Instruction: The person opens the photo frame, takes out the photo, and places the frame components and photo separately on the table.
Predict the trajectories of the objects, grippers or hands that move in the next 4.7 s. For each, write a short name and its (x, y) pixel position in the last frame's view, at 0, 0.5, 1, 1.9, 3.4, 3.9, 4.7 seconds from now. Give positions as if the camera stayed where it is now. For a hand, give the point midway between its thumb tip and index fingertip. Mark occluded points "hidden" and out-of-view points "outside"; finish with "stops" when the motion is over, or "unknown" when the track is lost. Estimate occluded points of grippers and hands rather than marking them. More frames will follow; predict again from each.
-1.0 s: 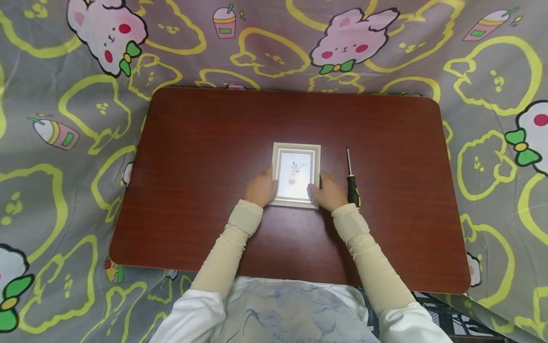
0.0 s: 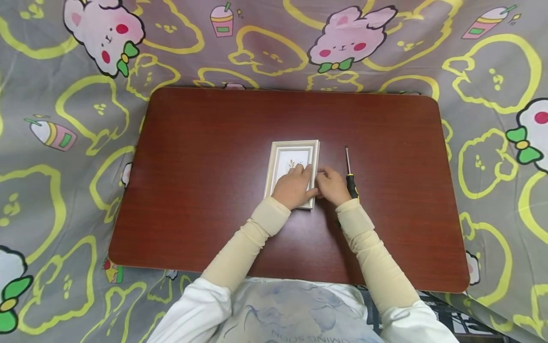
white photo frame: (291, 174) (289, 172) (285, 166) (301, 152) (306, 154) (301, 154) (299, 156)
left hand: (315, 178) (307, 174) (298, 166) (305, 162) (291, 157) (279, 154) (272, 155)
right hand: (316, 171) (313, 168) (311, 166) (302, 175) (316, 169) (319, 165) (318, 163)

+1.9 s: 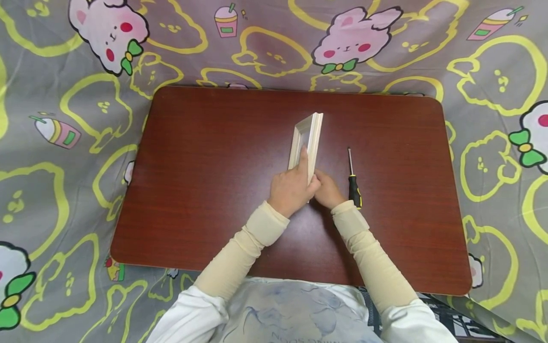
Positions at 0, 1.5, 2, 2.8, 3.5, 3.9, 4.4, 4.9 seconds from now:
white photo frame: (305, 152) (310, 155) (304, 155) (302, 156) (300, 159) (299, 163) (297, 168) (298, 174)
left hand: (308, 162) (294, 157) (282, 154) (275, 155) (274, 157) (274, 160) (275, 167) (276, 171)
right hand: (305, 175) (319, 170) (322, 166) (321, 163) (318, 167) (317, 169) (313, 174) (313, 180)

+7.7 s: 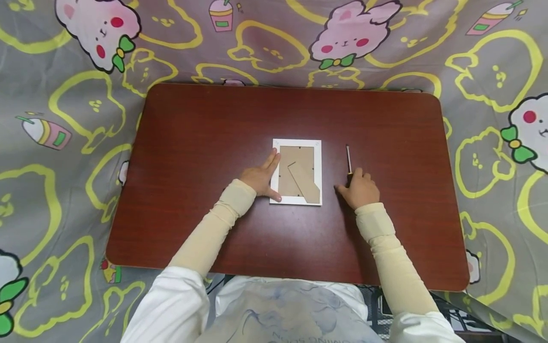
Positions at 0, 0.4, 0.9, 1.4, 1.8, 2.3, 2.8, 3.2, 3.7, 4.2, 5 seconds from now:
black and yellow screwdriver: (350, 176) (353, 174) (324, 177) (315, 185) (314, 181) (313, 182) (314, 187) (314, 187) (313, 186) (313, 186) (310, 180)
right hand: (348, 181) (356, 179) (328, 180) (319, 188) (320, 186) (319, 187) (318, 192) (319, 192) (319, 191) (319, 191) (318, 185)

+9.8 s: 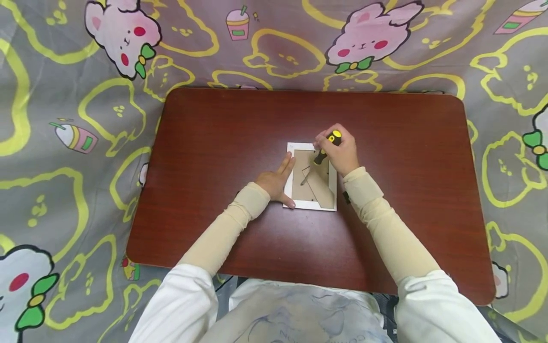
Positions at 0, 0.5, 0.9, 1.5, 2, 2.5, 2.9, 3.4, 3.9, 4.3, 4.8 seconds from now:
black and yellow screwdriver: (319, 159) (324, 164) (325, 163) (321, 164) (320, 168) (320, 174) (319, 178) (321, 182) (325, 183) (335, 173) (321, 183)
right hand: (321, 137) (321, 140) (322, 138) (317, 137) (315, 142) (313, 151) (310, 160) (308, 178) (311, 182) (329, 170) (316, 192)

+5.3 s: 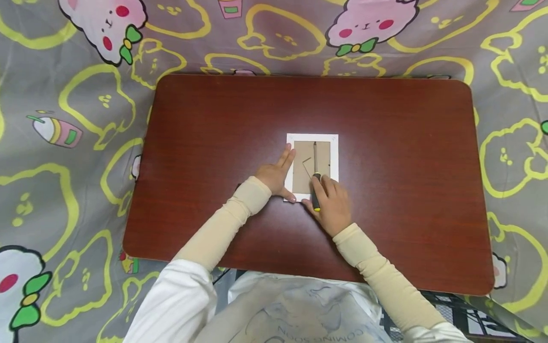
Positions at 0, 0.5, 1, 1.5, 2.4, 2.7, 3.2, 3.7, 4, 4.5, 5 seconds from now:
black and yellow screwdriver: (316, 177) (316, 176) (316, 171) (321, 160) (327, 129) (326, 123) (330, 128) (321, 150) (297, 164) stops
left hand: (295, 175) (295, 176) (294, 175) (294, 175) (294, 176) (294, 176) (294, 176) (296, 175) (295, 186) (294, 181) (295, 178)
right hand: (309, 189) (311, 186) (310, 180) (316, 160) (324, 129) (324, 121) (323, 126) (306, 146) (279, 163) (270, 159) (262, 157)

